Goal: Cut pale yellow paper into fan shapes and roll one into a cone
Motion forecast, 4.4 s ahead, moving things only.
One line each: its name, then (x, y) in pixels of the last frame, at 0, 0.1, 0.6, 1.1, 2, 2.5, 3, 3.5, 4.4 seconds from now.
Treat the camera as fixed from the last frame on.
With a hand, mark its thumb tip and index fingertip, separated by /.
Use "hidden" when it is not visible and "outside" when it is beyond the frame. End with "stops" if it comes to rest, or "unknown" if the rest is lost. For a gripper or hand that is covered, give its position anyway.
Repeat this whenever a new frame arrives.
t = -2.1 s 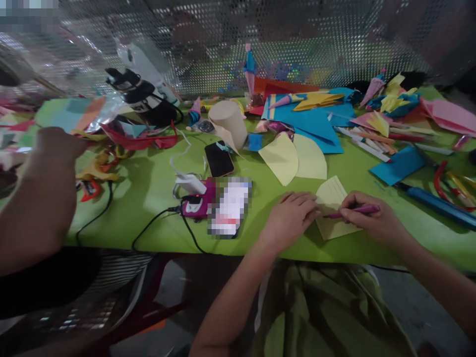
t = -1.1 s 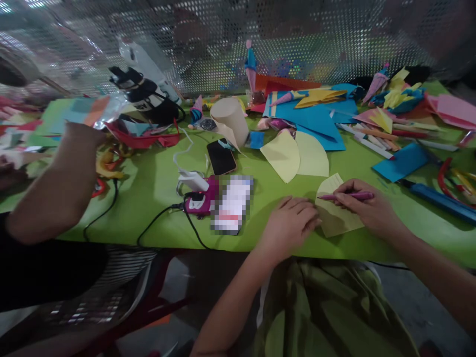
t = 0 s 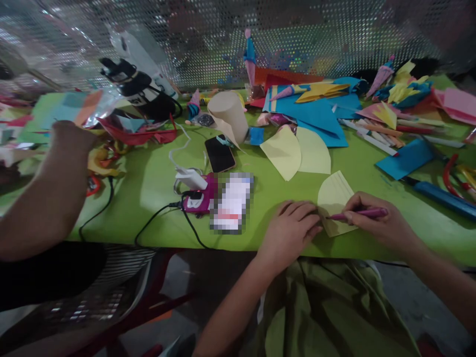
pink pen: (357, 214) (359, 219) (383, 231) (427, 223) (443, 232) (435, 223) (428, 218) (427, 218) (434, 216)
pale yellow fan-shaped paper: (338, 203) (338, 203) (338, 203) (338, 203) (338, 226) (361, 248) (349, 261) (337, 269) (347, 305)
left hand: (322, 228)/(322, 221) (321, 227)/(322, 221) (314, 212)/(316, 206) (327, 183)/(339, 170) (332, 197)/(331, 197) (365, 220)/(354, 205) (356, 240)/(362, 219) (339, 288)/(341, 274) (314, 289)/(325, 290)
right hand: (344, 213)/(349, 219) (346, 217)/(351, 223) (369, 226)/(368, 230) (417, 216)/(415, 216) (436, 227)/(426, 223) (426, 229)/(424, 220) (412, 219)/(413, 213) (417, 217)/(423, 209) (428, 214)/(428, 208)

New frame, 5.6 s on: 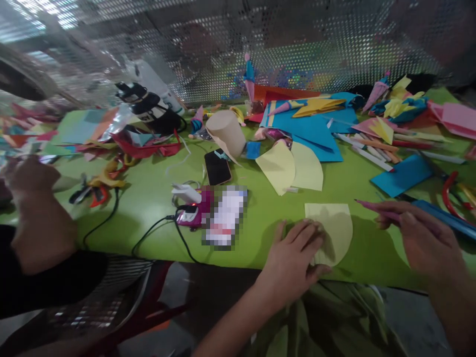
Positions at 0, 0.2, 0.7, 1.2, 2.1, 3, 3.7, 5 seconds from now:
pink pen: (393, 214) (380, 212) (333, 211) (333, 212) (365, 214) (385, 215) (335, 219) (381, 221)
right hand: (394, 215)/(378, 207) (372, 209)/(364, 205) (324, 208)/(328, 211) (322, 210)/(328, 213) (352, 210)/(357, 215) (368, 208)/(373, 213) (325, 220)/(328, 219) (366, 215)/(371, 219)

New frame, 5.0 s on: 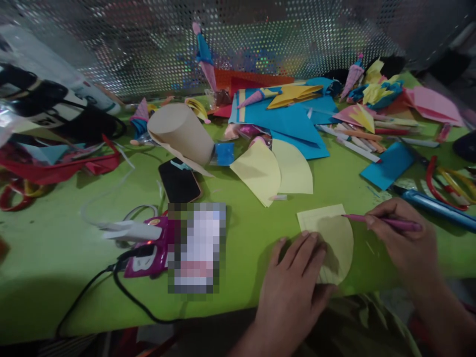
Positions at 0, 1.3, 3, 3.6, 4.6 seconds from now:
pink pen: (382, 222) (336, 232) (372, 231) (337, 239) (386, 225)
left hand: (334, 287)/(327, 250) (338, 293)/(325, 256) (339, 295)/(328, 259) (338, 295)/(327, 260) (336, 292)/(330, 255)
right hand: (365, 216)/(370, 221) (325, 237)/(327, 233) (357, 226)/(361, 226) (326, 243)/(328, 239) (371, 219)/(377, 227)

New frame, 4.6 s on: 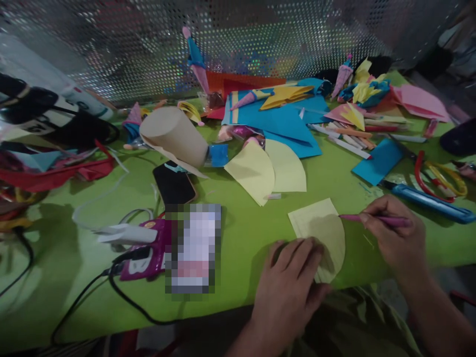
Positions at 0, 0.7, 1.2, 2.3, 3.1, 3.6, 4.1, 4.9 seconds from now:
pink pen: (376, 219) (332, 238) (343, 234) (366, 232) (341, 242) (372, 229) (359, 238) (338, 253)
left hand: (329, 285)/(323, 251) (330, 289)/(319, 258) (330, 287)/(320, 253) (330, 290)/(318, 265) (327, 289)/(318, 263) (324, 284)/(320, 260) (326, 291)/(322, 268) (328, 305)/(319, 268)
right hand: (362, 214)/(368, 221) (320, 241)/(324, 239) (330, 232)/(336, 236) (351, 228)/(356, 230) (329, 243)/(334, 245) (355, 223)/(365, 230) unknown

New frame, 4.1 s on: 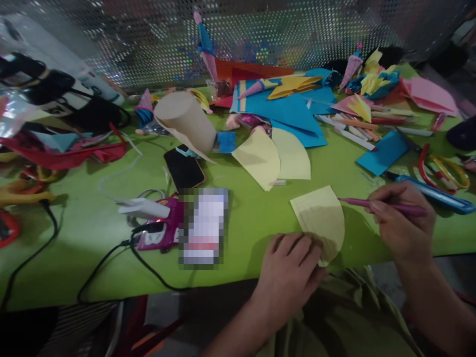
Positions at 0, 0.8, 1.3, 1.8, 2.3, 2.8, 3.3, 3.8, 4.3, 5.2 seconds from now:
pink pen: (359, 221) (338, 234) (343, 233) (369, 225) (378, 222) (353, 243) (342, 245) (371, 231) (377, 232) (353, 249)
left hand: (325, 269)/(322, 248) (326, 280)/(319, 248) (324, 278)/(320, 247) (323, 274)/(320, 245) (320, 272)/(323, 250) (324, 285)/(320, 259) (325, 288)/(318, 263) (321, 282)/(321, 252) (323, 285)/(322, 256) (321, 287)/(318, 264)

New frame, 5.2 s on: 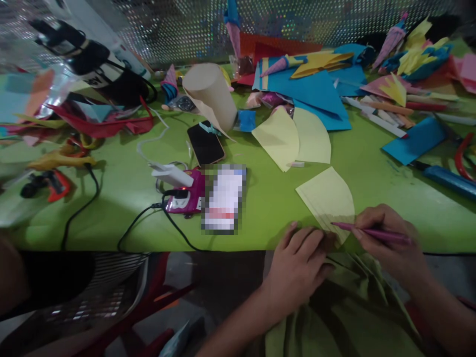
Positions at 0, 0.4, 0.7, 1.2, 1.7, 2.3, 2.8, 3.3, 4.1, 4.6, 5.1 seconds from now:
pink pen: (371, 233) (392, 221) (393, 219) (374, 238) (371, 242) (395, 229) (398, 228) (388, 236) (381, 239) (394, 229) hidden
left hand: (332, 266)/(331, 245) (330, 262)/(334, 237) (330, 263)/(335, 238) (333, 272)/(337, 243) (333, 271)/(336, 242) (331, 267)/(336, 241) (334, 274)/(339, 243) (340, 275)/(341, 239) (340, 277)/(341, 239) (339, 275)/(342, 241) (343, 284)/(348, 241)
right hand: (353, 229)/(361, 228) (370, 216)/(381, 218) (376, 212)/(386, 216) (357, 236)/(365, 236) (353, 239)/(361, 241) (374, 223)/(384, 226) (376, 222)/(386, 224) (367, 229)/(376, 231) (363, 234)/(371, 236) (374, 223)/(384, 227) unknown

